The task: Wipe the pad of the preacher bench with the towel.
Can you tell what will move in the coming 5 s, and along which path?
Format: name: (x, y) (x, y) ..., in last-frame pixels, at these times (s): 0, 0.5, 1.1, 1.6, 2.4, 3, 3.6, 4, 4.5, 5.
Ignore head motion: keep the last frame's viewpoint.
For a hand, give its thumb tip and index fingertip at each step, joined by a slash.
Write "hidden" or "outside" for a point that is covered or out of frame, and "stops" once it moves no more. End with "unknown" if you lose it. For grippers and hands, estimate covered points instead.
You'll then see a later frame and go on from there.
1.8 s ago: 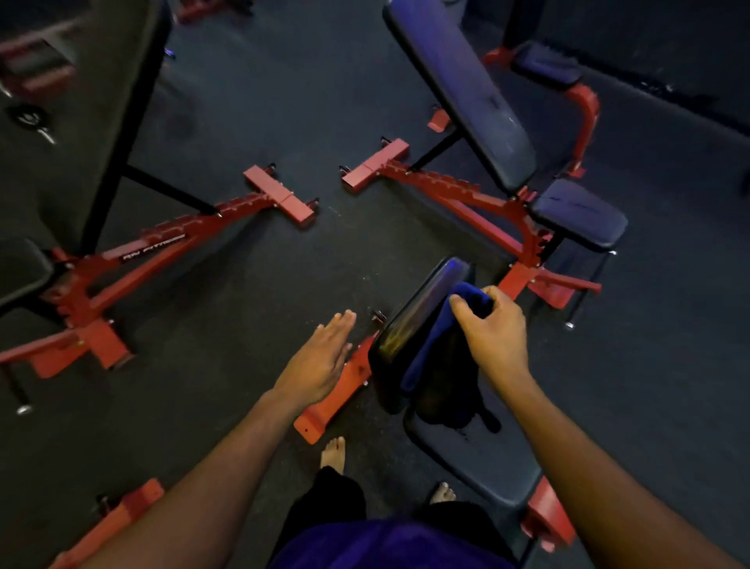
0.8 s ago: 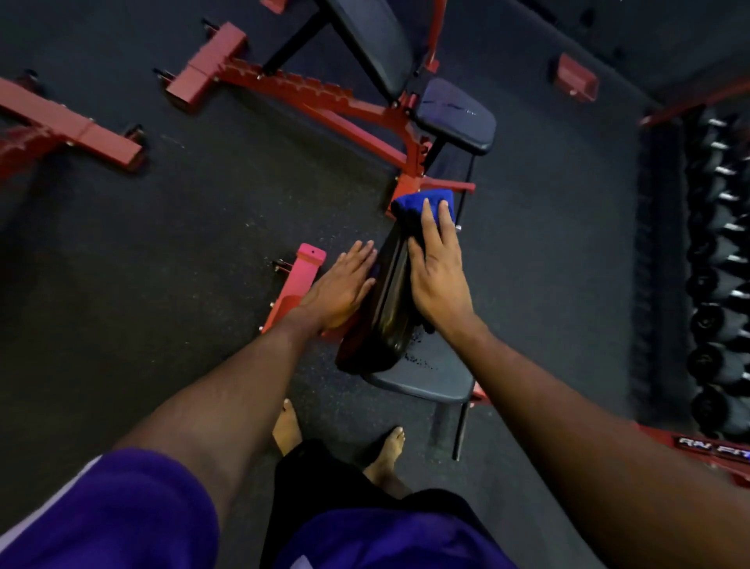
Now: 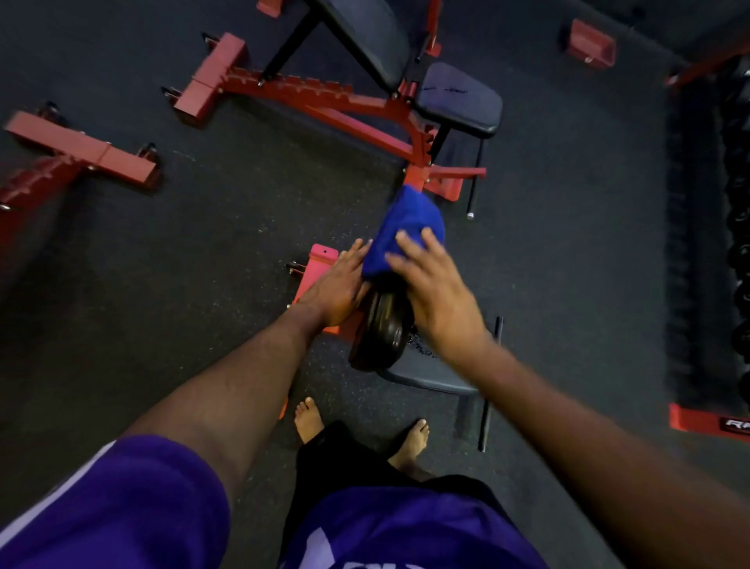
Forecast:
blue and black towel: (404, 235) (408, 214) (457, 217) (424, 209) (428, 203) (429, 214) (448, 252) (412, 275) (416, 252) (401, 274)
left hand: (377, 283)/(378, 252) (369, 284)/(371, 250) (432, 265)/(421, 221) (426, 269)/(420, 219) (435, 266)/(426, 220) (429, 265)/(431, 222) (459, 243)/(439, 230) (455, 235)/(434, 234) (454, 232)/(431, 233) (451, 243)/(433, 245)
right hand: (411, 283)/(394, 253) (410, 260)/(398, 235) (458, 200)/(446, 194) (433, 197)/(415, 182) (432, 194)/(422, 183) (424, 202)/(415, 197) (443, 231)/(434, 228) (404, 255)/(395, 254) (408, 238)/(400, 234) (391, 257)/(381, 260)

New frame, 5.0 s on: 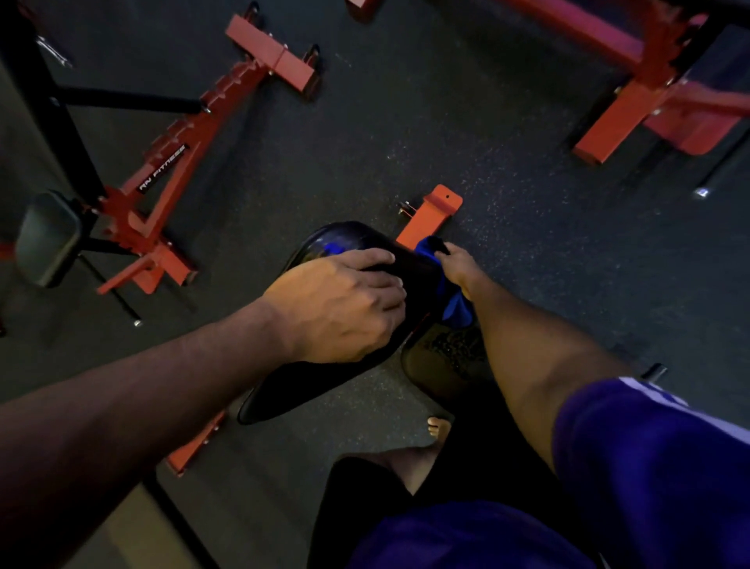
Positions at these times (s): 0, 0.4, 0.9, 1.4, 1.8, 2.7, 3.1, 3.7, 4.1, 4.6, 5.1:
blue and black towel: (446, 282) (423, 265) (433, 275) (462, 312) (464, 388) (367, 469) (323, 490) (131, 513) (138, 487) (178, 452) (164, 419)
left hand: (391, 315)/(390, 298) (391, 309)/(388, 300) (394, 310)/(388, 304) (397, 321)/(384, 314) (393, 330)/(385, 313) (341, 409)/(354, 387) (312, 433)/(338, 413) (211, 403)/(280, 388) (228, 396)/(282, 389) (214, 408)/(286, 398) (201, 372)/(239, 426)
right hand: (437, 257)/(430, 254) (429, 254)/(422, 252) (430, 250)/(423, 245) (477, 271)/(476, 258) (465, 346)/(482, 326) (381, 446)/(390, 459) (336, 483)/(341, 501) (146, 561)/(154, 555) (159, 521)/(154, 514) (182, 501)/(201, 483) (148, 498)/(196, 486)

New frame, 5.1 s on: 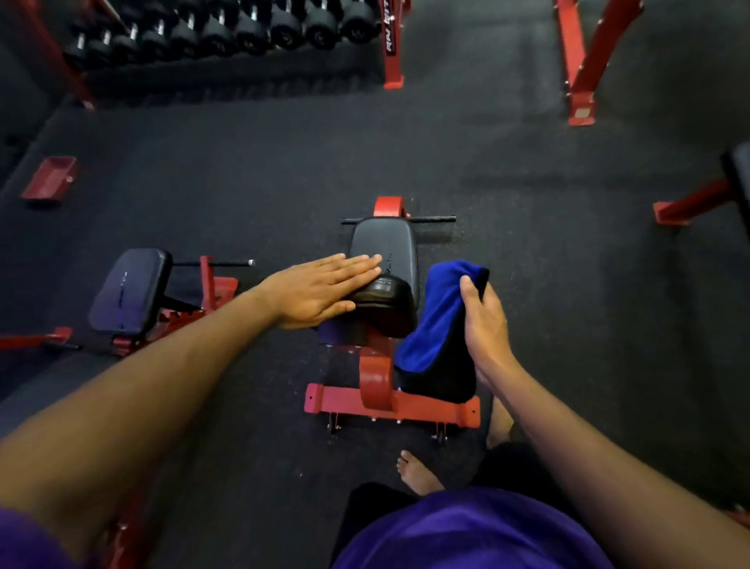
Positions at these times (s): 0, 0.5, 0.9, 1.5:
blue and black towel: (442, 331) (402, 320) stops
left hand: (357, 300)/(375, 265) (350, 306)/(376, 282) stops
right hand: (459, 278)/(454, 275) (419, 282)/(423, 278) (419, 282)/(415, 279) (420, 291)/(421, 284)

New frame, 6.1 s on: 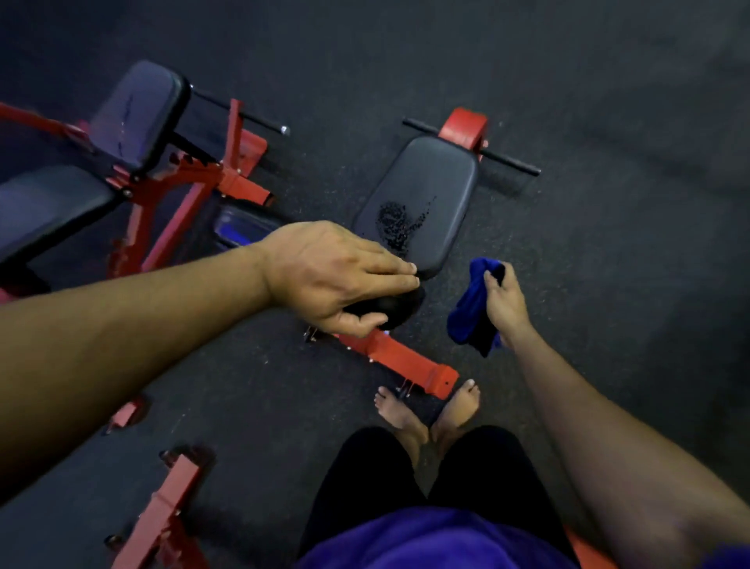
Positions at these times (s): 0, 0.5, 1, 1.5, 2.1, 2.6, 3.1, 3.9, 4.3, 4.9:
blue and black towel: (476, 307) (458, 284) (425, 258) (375, 251) (381, 260) (429, 286) (381, 244) (308, 216) (322, 211) (299, 205)
left hand: (382, 311)/(407, 277) (348, 248)/(351, 227) (359, 237)/(349, 210) (366, 249)/(361, 232) (370, 245)/(371, 224) (369, 241)/(371, 224) (366, 245)/(370, 228) (269, 252)/(216, 241) stops
right hand: (488, 272)/(484, 268) (467, 251)/(461, 242) (419, 235)/(420, 236) (355, 235)/(353, 237) (362, 243)/(359, 246) (401, 267)/(401, 269) (366, 224)/(369, 228) (313, 222)/(284, 202) (337, 230)/(312, 213) (311, 219)/(294, 208)

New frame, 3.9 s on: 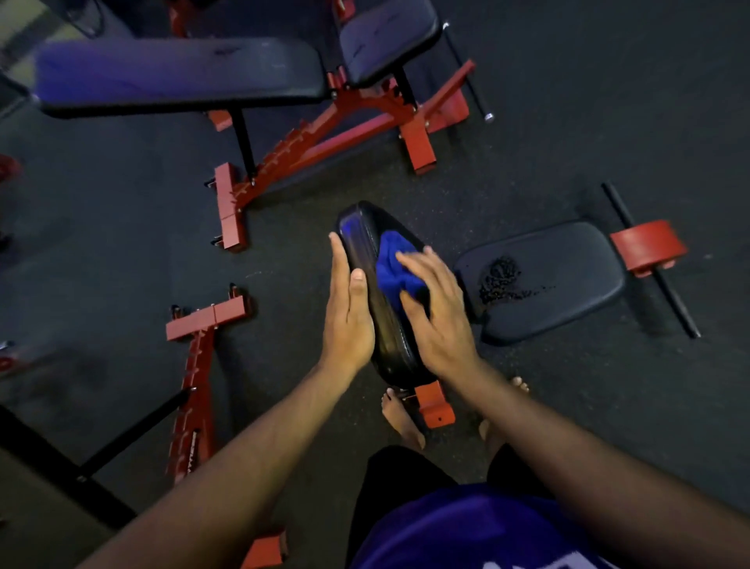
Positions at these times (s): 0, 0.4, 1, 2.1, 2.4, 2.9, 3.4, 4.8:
blue and black towel: (400, 270) (419, 264) (412, 240) (473, 330) (451, 319) (441, 304) (448, 303) (424, 240)
left hand: (356, 272)/(331, 237) (358, 269)/(331, 235) (358, 269)/(331, 236) (418, 289)/(433, 270) (408, 313)/(430, 298) (403, 320)/(427, 295) (402, 320)/(426, 296) unknown
right hand: (398, 279)/(393, 246) (417, 287)/(413, 259) (410, 260)/(409, 237) (475, 320)/(468, 303) (451, 315)/(449, 302) (439, 318)/(440, 294) (446, 313)/(443, 299) (421, 244)/(418, 238)

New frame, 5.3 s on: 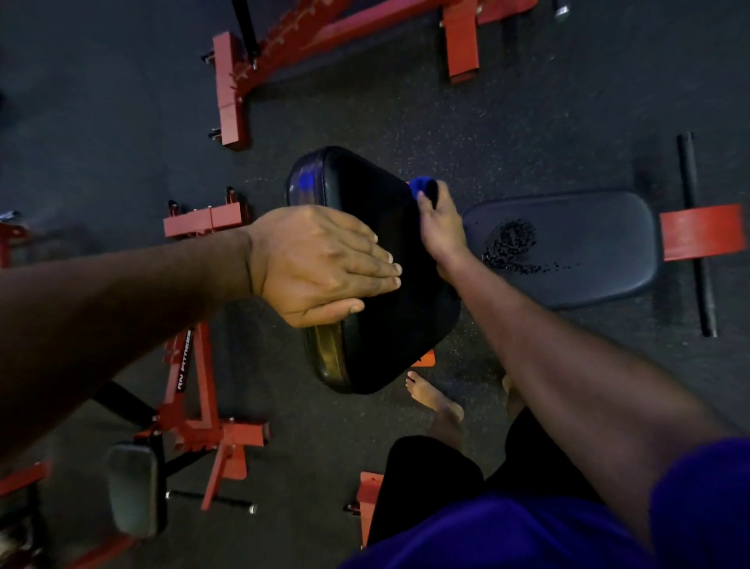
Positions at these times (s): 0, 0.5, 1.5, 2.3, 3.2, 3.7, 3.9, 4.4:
blue and black towel: (424, 197) (431, 207) (449, 290) (462, 277) (441, 205) (434, 205) (454, 229) (449, 214)
right hand: (419, 197)/(419, 190) (431, 205)/(430, 197) (452, 292)/(456, 277) (458, 273)/(460, 266) (435, 210)/(436, 201) (436, 214)/(434, 205) (453, 233)/(457, 231) (451, 217)/(450, 212)

